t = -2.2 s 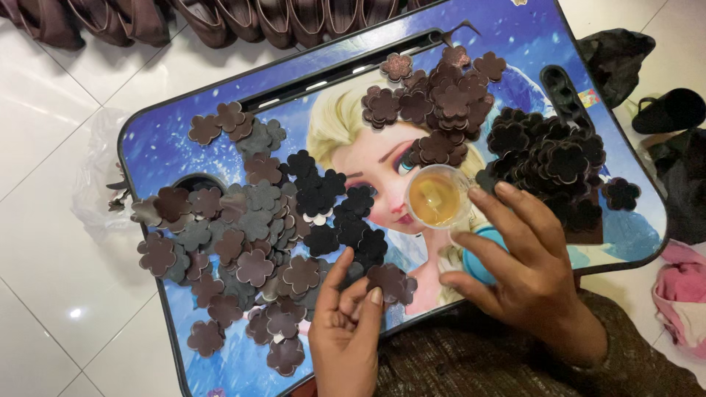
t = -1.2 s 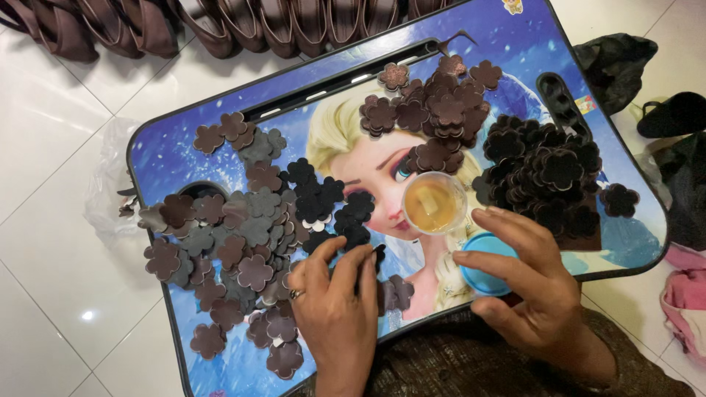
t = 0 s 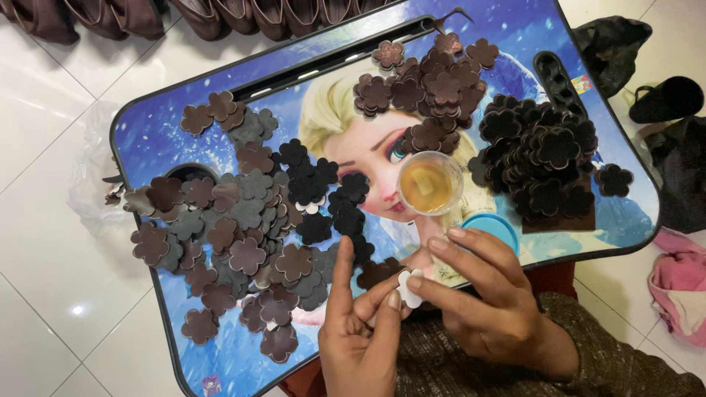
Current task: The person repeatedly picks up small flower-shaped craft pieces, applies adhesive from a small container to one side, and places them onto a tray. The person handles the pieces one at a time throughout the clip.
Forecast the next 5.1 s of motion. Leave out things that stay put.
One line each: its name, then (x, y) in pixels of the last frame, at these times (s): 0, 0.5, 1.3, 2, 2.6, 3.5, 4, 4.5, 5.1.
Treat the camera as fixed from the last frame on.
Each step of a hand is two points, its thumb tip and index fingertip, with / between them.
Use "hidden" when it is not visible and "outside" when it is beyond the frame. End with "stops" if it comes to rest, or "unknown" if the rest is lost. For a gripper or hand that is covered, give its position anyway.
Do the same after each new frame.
small black flower cutout with white back: (411, 288) (408, 284) (415, 300) (426, 276) (422, 288) (417, 292) stops
brown leather flower cutout: (373, 275) (373, 275) (373, 275) (383, 278) (391, 280) (414, 290) (412, 288) (414, 290) (417, 292)
left hand: (395, 296)/(341, 240) (390, 292)/(331, 238) (395, 299)/(356, 247) (374, 296)/(364, 289) (371, 289)/(365, 254) (381, 288)/(373, 250) (406, 298)/(368, 248) (411, 303)/(365, 249) (411, 303)/(358, 251)
right hand: (449, 293)/(417, 280) (440, 309)/(413, 292) (435, 302)/(446, 263) (447, 283)/(469, 219) (446, 286)/(452, 211) (432, 286)/(442, 203) (433, 283)/(442, 205) (429, 298)/(433, 216) (434, 291)/(435, 212)

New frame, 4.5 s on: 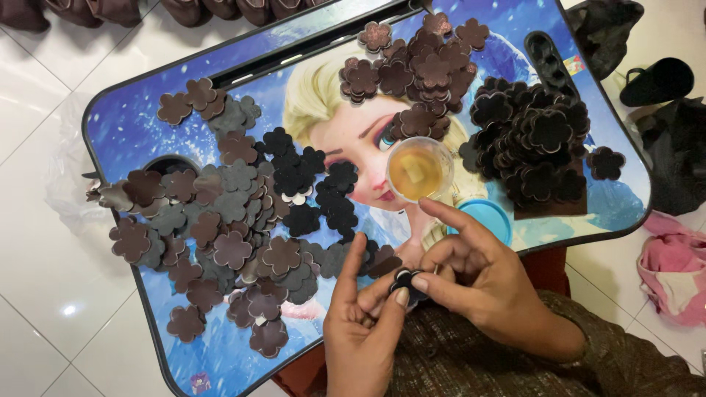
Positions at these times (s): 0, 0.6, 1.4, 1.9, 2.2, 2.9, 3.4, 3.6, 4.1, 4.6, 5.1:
small black flower cutout with white back: (407, 282) (410, 283) (405, 291) (411, 290) (410, 293) (560, 177) hidden hidden hidden hidden hidden
brown leather flower cutout: (406, 280) (409, 282) (405, 292) (411, 292) (410, 295) (560, 178) hidden hidden hidden hidden hidden
small black flower cutout with white back: hidden hidden hidden hidden hidden hidden (346, 224) (346, 224) (346, 219) (338, 240) (341, 249)
left hand: (404, 292)/(357, 239) (404, 293)/(350, 242) (396, 296)/(351, 250) (405, 301)/(360, 255) (404, 302)/(361, 256) (278, 288)/(240, 271) (359, 272)/(340, 250) (349, 273)/(329, 257) (344, 235)/(329, 224) (334, 256)/(325, 243) (346, 261)/(318, 229)
right hand: (422, 287)/(425, 204) (426, 280)/(427, 200) (418, 312)/(418, 216) (434, 296)/(447, 220) (429, 308)/(441, 225) (556, 183)/(649, 115) (439, 223)/(442, 172) (427, 232)/(423, 173) (402, 234)/(413, 179) (417, 255)/(433, 191) (432, 284)/(439, 232)

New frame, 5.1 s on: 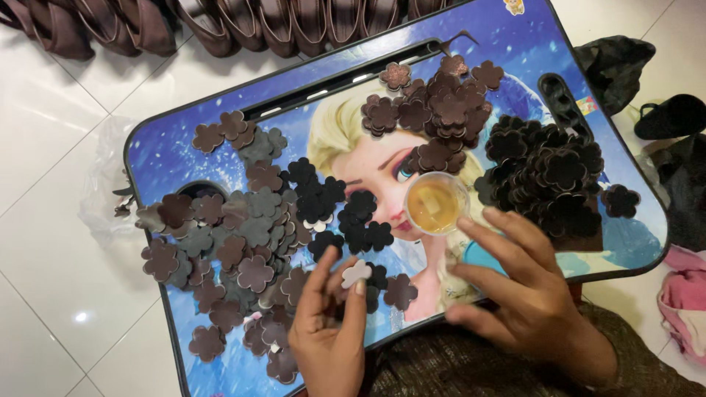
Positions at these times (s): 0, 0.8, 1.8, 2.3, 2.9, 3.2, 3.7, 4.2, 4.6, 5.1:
small black flower cutout with white back: (355, 273) (406, 297) (417, 309) (415, 334) (428, 304) (423, 307) (449, 308) (429, 316) (429, 320) (428, 322)
brown leather flower cutout: hidden hidden hidden hidden hidden (326, 305) (413, 308) (423, 314) (426, 317) (426, 321)
left hand: (360, 286)/(333, 252) (386, 307)/(344, 254) (390, 308)/(354, 257) (392, 325)/(358, 269) (357, 303)/(343, 290) (322, 310)/(319, 292) (395, 304)/(405, 285) (383, 301)/(419, 291) (388, 305)/(421, 295) (397, 309)/(426, 299)
right hand: (446, 314)/(453, 262) (441, 318)/(413, 300) (441, 308)/(445, 288) (432, 329)/(439, 299) (450, 308)/(473, 243) (448, 310)/(465, 239) (468, 311)/(478, 229) (447, 318)/(448, 236) (448, 324)/(447, 239) (445, 324)/(442, 238)

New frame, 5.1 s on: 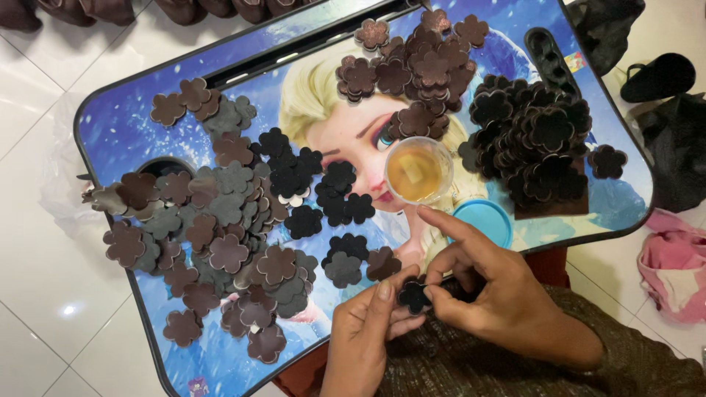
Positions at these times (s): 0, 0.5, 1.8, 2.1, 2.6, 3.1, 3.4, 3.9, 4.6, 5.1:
small black flower cutout with white back: (415, 294) (418, 296) (419, 291) (419, 287) (416, 292) (416, 292) (418, 294) (503, 186) hidden hidden
brown leather flower cutout: (413, 293) (416, 295) (418, 291) (418, 285) (416, 291) (416, 292) (418, 295) (503, 187) hidden hidden
left hand: (383, 284)/(412, 272) (411, 300)/(401, 258) (403, 300)/(371, 252) (414, 308)/(371, 249) (413, 302)/(374, 250) (410, 302)/(371, 253) (411, 306)/(373, 256) (325, 281)/(313, 261) (377, 222)/(363, 195) (362, 231)/(353, 221)
right hand: (431, 295)/(427, 209) (440, 286)/(440, 199) (435, 288)/(436, 204) (435, 288)/(442, 202) (432, 295)/(436, 207) (428, 298)/(432, 210) (432, 300)/(439, 216) (508, 188)/(593, 109) (405, 228)/(413, 170) (418, 251)/(438, 201)

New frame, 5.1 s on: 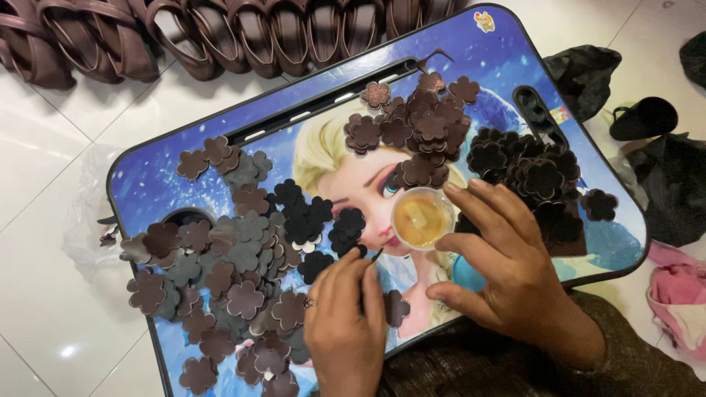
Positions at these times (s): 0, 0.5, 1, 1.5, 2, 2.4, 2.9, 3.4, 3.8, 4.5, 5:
small black flower cutout with white back: (375, 256) (397, 304) (409, 314) (400, 314) (413, 337) (432, 307) (422, 317) (427, 317) (436, 311) (417, 313) (413, 314)
brown leather flower cutout: (353, 311) (353, 311) (353, 311) (353, 311) (353, 311) (353, 311) (363, 315) (373, 317) (399, 307) (412, 312) (413, 313)
left hand: (371, 272)/(361, 262) (375, 304)/(383, 303) (388, 310)/(394, 311) (379, 310)/(387, 312) (391, 323)/(401, 323) (354, 317)/(340, 311) (374, 303)/(360, 296) (347, 314)/(351, 307) (375, 310)/(377, 277) (376, 315)/(376, 275) (380, 315)/(375, 275)
right hand: (426, 293)/(442, 243) (441, 329)/(426, 302) (435, 317)/(409, 307) (438, 318)/(412, 311) (430, 340)/(439, 321) (456, 313)/(473, 263) (445, 325)/(457, 258) (453, 318)/(454, 232) (459, 312)/(459, 225) (438, 319)/(441, 233) (432, 318)/(435, 233)

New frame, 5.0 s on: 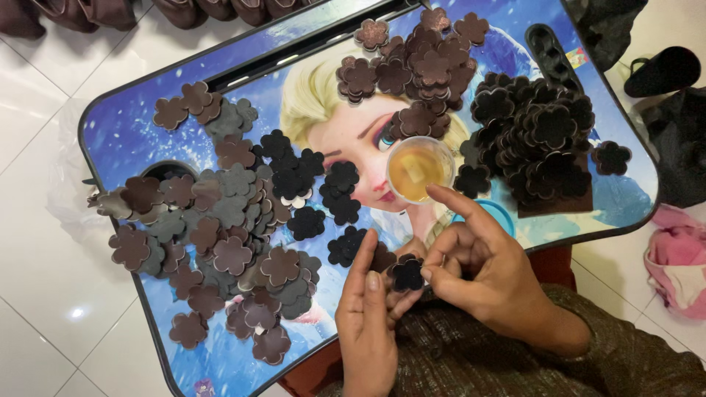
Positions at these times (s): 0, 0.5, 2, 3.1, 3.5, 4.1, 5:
small black flower cutout with white back: (408, 273) (407, 274) (411, 281) (415, 280) (416, 279) (414, 285) (421, 302)
brown leather flower cutout: (407, 271) (406, 273) (410, 280) (414, 280) (414, 279) (413, 284) (420, 303)
left hand: (374, 275)/(370, 236) (402, 280)/(364, 238) (396, 285)/(338, 240) (402, 287)/(338, 240) (376, 282)/(337, 239) (404, 290)/(340, 241) (423, 315)/(350, 256)
right hand: (427, 278)/(432, 192) (426, 279)/(435, 192) (431, 279)/(432, 193) (432, 277)/(435, 192) (434, 276)/(435, 192) (442, 277)/(439, 192) (443, 298)/(429, 216)

